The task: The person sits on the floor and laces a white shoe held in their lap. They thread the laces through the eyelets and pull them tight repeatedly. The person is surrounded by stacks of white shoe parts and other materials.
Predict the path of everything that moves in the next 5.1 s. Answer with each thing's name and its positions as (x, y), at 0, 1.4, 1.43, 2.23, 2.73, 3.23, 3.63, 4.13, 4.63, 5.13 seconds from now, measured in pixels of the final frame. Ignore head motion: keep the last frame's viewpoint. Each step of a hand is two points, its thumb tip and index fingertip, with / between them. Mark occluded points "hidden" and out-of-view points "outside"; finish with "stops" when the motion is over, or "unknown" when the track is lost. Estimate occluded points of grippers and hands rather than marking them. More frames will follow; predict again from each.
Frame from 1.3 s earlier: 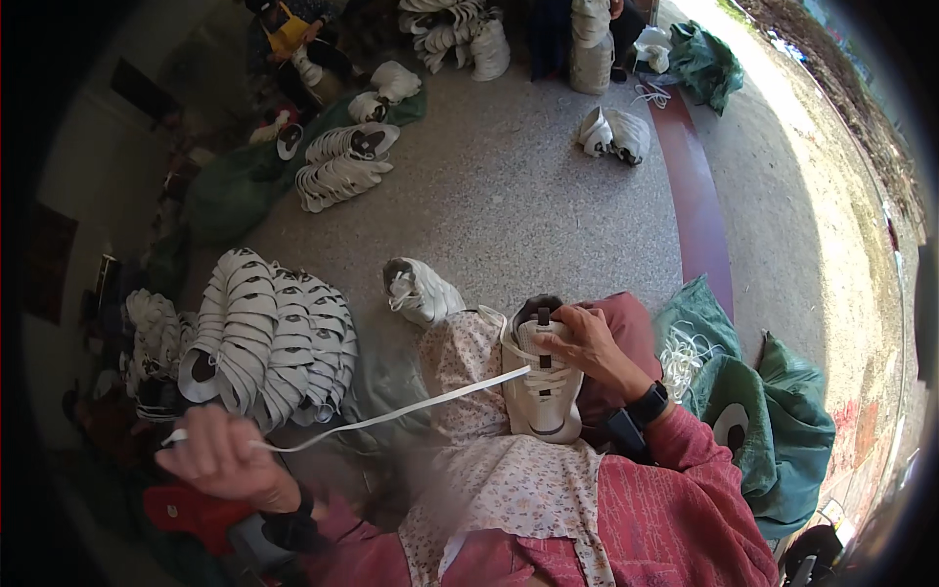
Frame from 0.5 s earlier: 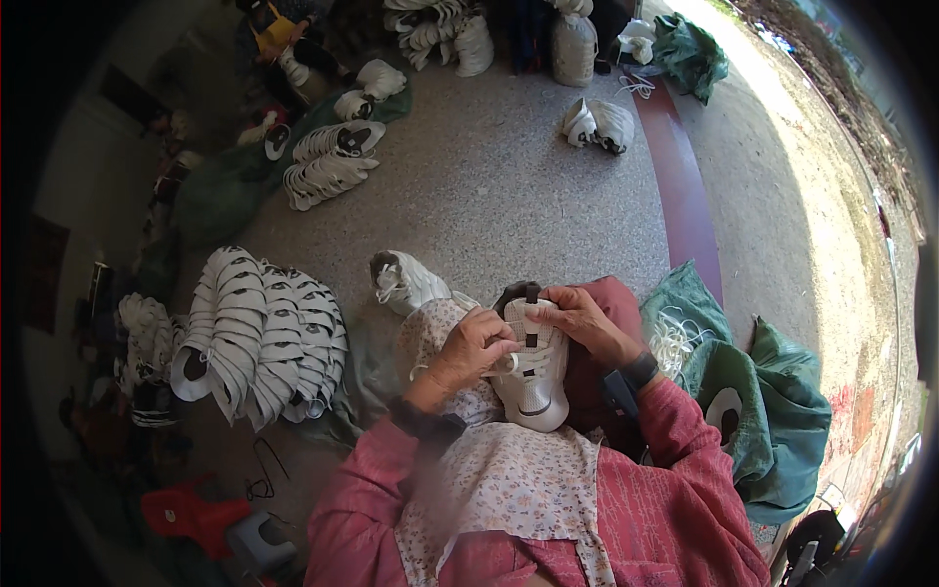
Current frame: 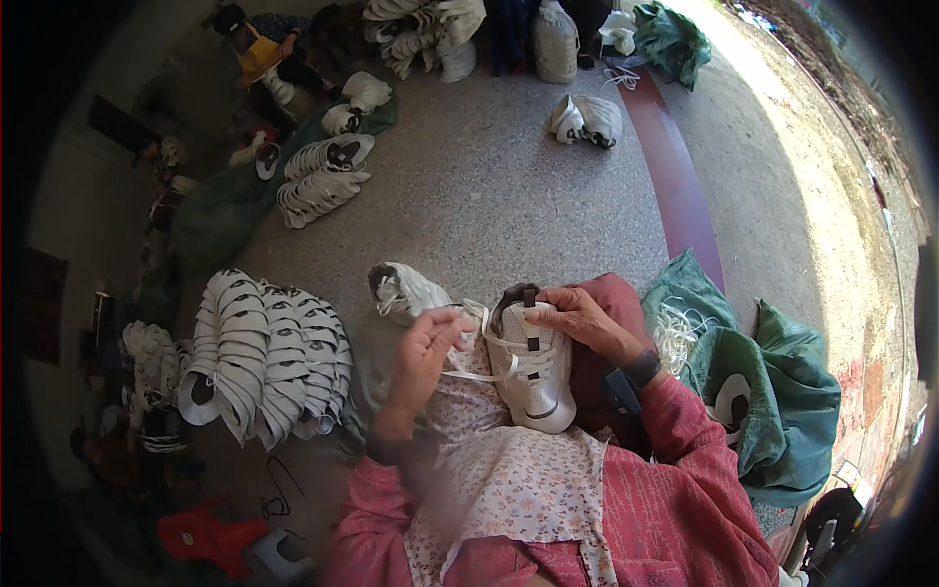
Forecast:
white shoelace: (496, 360) (509, 362) (509, 362) (515, 363) (553, 337) (561, 344) (528, 341) (529, 344) (536, 352) (537, 349)
left hand: (459, 327)/(464, 315) (518, 346)/(519, 340) (518, 346)/(518, 340) (524, 341)/(527, 301) (485, 335)/(487, 313) (479, 344)/(480, 341) (404, 337)/(409, 345) (492, 359)/(494, 351) (517, 357)/(516, 347) (522, 347)/(518, 342)
right hand: (532, 314)/(533, 322) (531, 311)/(528, 316) (531, 311)/(528, 316) (549, 342)/(548, 333) (744, 282)/(746, 293) (781, 320)/(782, 329) (709, 310)/(705, 303) (591, 338)/(583, 320) (578, 334)/(570, 324) (575, 333)/(569, 318)

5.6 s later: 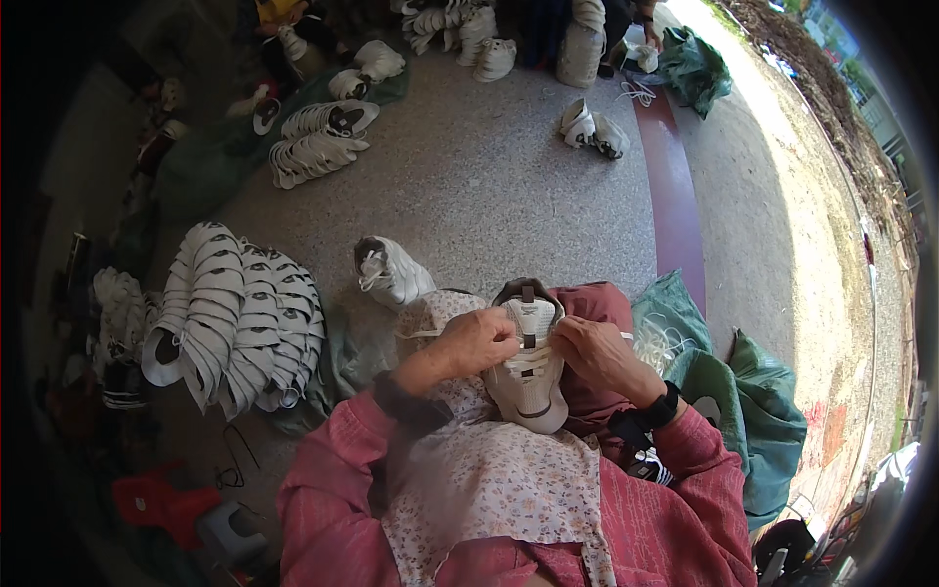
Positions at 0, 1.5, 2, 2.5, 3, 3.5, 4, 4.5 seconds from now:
white shoelace: (530, 354) (564, 344) (545, 347) (547, 348) (549, 346) (508, 309) (518, 342) (535, 351)
left hand: (515, 348)/(509, 344) (534, 335)/(535, 326) (542, 337)/(542, 328) (542, 339)/(544, 332) (542, 336)/(539, 332) (341, 178)/(337, 182) (435, 337)/(431, 333) (542, 328)/(545, 315)
right hand: (556, 342)/(563, 342) (665, 319)/(663, 308) (565, 340)/(564, 338) (568, 337)/(564, 336) (564, 332)/(563, 323) (561, 334)/(550, 320) (568, 341)/(559, 331) (579, 347)/(571, 336)

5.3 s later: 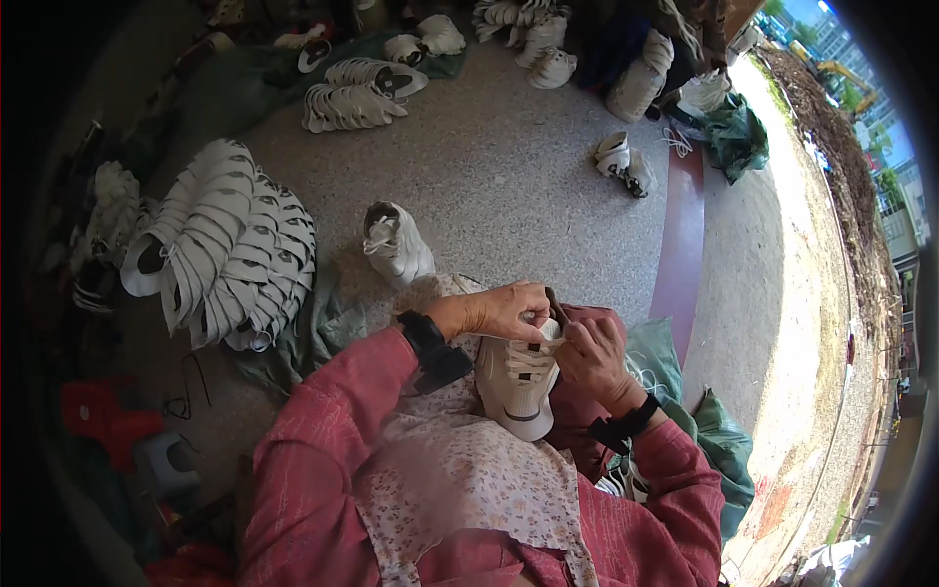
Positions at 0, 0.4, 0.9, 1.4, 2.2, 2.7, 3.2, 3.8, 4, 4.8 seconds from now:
white shoelace: (528, 354) (532, 355) (527, 349) (513, 341) (511, 344) (500, 346) (503, 348) (524, 349) stops
left hand: (538, 342)/(534, 325) (539, 339)/(538, 324) (547, 289)/(539, 277) (450, 321)/(479, 330) (318, 283)/(337, 281) (493, 337)/(490, 340) (491, 347)/(484, 350) (504, 334)/(512, 314) (500, 342)/(508, 326) (497, 343)/(499, 327)
right hand: (564, 353)/(566, 349) (581, 362)/(579, 338) (573, 343)/(560, 323) (563, 341)/(562, 343) (632, 373)/(626, 375) (523, 346)/(514, 347) (521, 351)/(513, 350) (583, 293)/(577, 283) (567, 331)/(564, 312) (548, 378)/(557, 329)

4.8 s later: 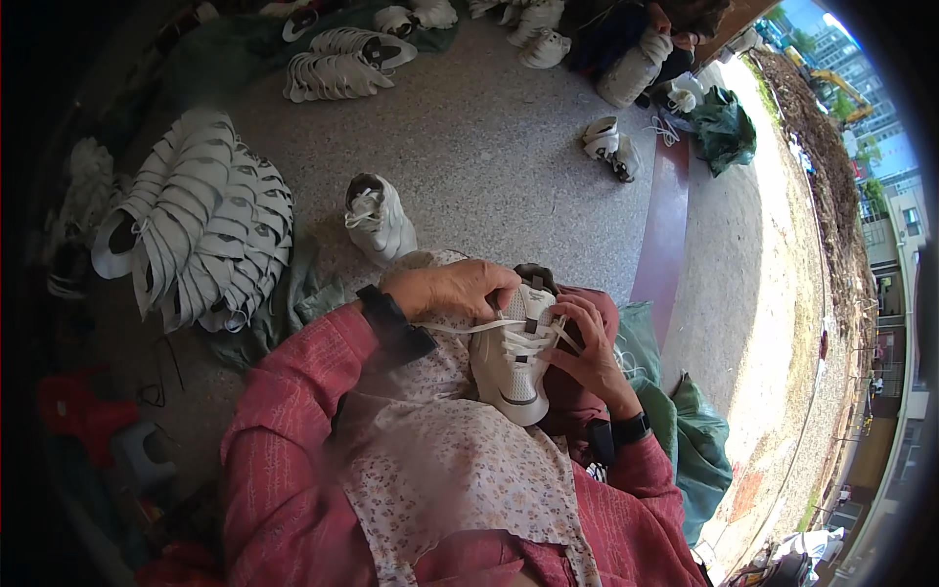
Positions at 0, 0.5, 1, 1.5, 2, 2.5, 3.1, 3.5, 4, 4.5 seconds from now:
white shoe upper: (515, 349) (515, 349) (513, 349) (516, 350) (518, 348) (521, 347) (519, 352) (539, 347) (523, 345) (524, 346)
white shoelace: (522, 332) (522, 333) (511, 331) (526, 326) (534, 324) (537, 321) (570, 356) (555, 322) (534, 318) (529, 322)
left hand: (492, 323)/(494, 307) (490, 329)/(498, 313) (491, 328)/(497, 313) (499, 327)/(500, 311) (516, 330)/(515, 315) (514, 330)/(510, 322) (550, 342)/(557, 332) (491, 230)/(490, 245) (479, 319)/(479, 311) (504, 342)/(500, 334)
right hand: (544, 360)/(554, 310) (554, 345)/(556, 316) (521, 320)/(518, 311) (619, 264)/(617, 264) (630, 266)/(627, 278) (714, 299)/(715, 307) (698, 409)/(698, 378) (718, 332)/(709, 324) (637, 296)/(631, 286) (551, 342)/(552, 329)

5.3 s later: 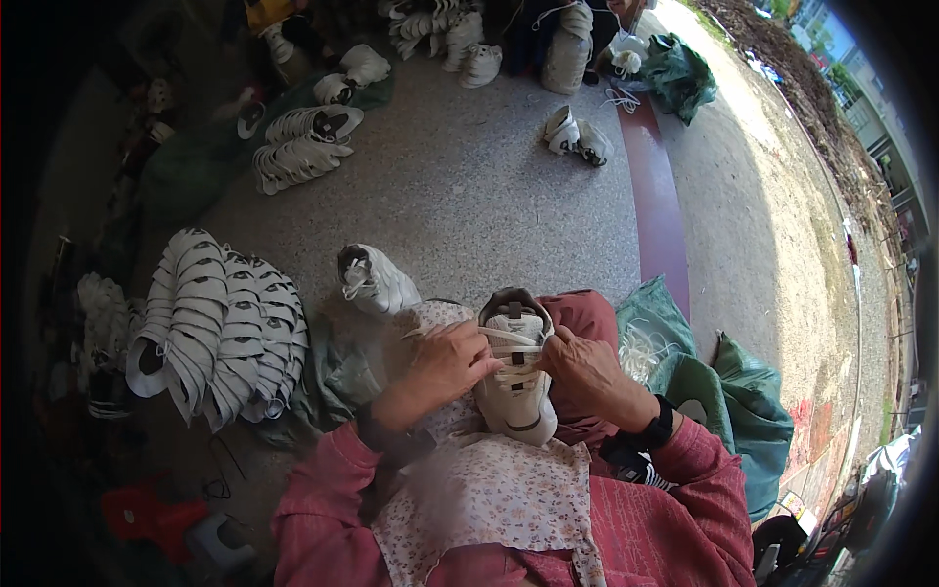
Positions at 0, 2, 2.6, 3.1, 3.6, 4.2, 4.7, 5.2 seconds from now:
white shoelace: (515, 345) (523, 357) (512, 344) (510, 342) (508, 341) (513, 342) (505, 344) (482, 343)
left hand: (498, 368)/(482, 362) (533, 331)/(528, 327) (446, 333)/(439, 328) (460, 323)/(452, 320) (454, 312)/(445, 312) (454, 321)/(443, 332) (441, 312)/(464, 321) (334, 310)/(359, 299)
right hand: (542, 368)/(551, 356) (583, 308)/(570, 326) (572, 342)/(563, 325) (569, 353)/(552, 343) (555, 334)/(550, 320) (560, 349)/(555, 323) (560, 331)/(551, 315) (514, 332)/(509, 326)

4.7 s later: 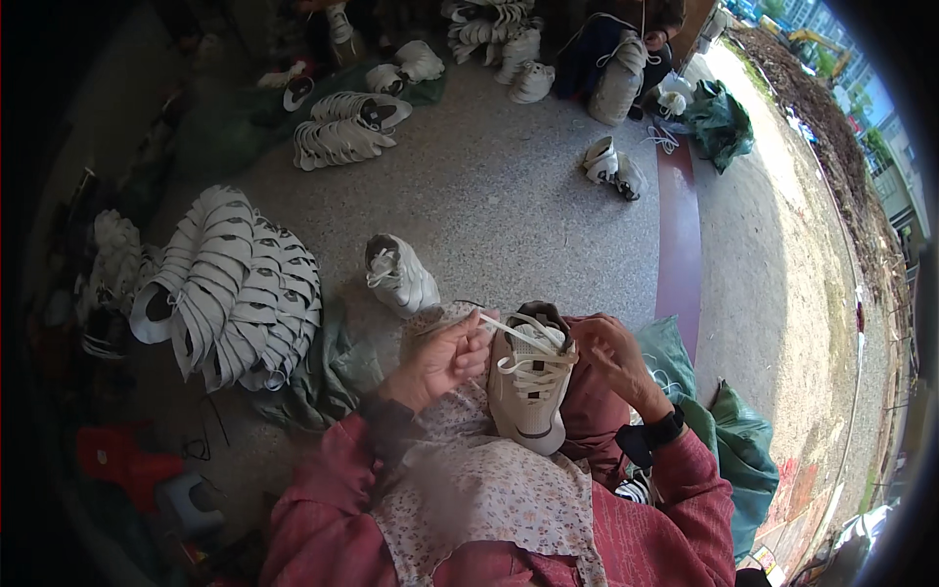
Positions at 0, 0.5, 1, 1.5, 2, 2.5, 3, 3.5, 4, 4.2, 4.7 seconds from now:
white shoelace: (530, 354) (510, 349) (508, 358) (522, 367) (524, 369) (524, 369) (522, 367) (526, 366) (539, 345) (538, 345) (538, 359)
left hand: (474, 313)/(494, 325) (371, 291)/(396, 285) (410, 294)/(428, 305) (495, 348)/(488, 353) (508, 349)/(500, 351) (504, 342)/(498, 347) (503, 342)/(495, 336) (497, 355)/(493, 346) (523, 320)/(522, 315) (524, 340)/(515, 337) (508, 367)/(497, 361)
right hand: (584, 350)/(577, 333) (541, 344)/(536, 337) (527, 348)/(522, 341) (525, 354)/(519, 344) (526, 355)/(521, 345) (525, 353)/(518, 343) (521, 346)/(520, 342) (530, 336)/(535, 335) (612, 322)/(616, 324) (614, 322)/(619, 322) (587, 365)/(577, 345)

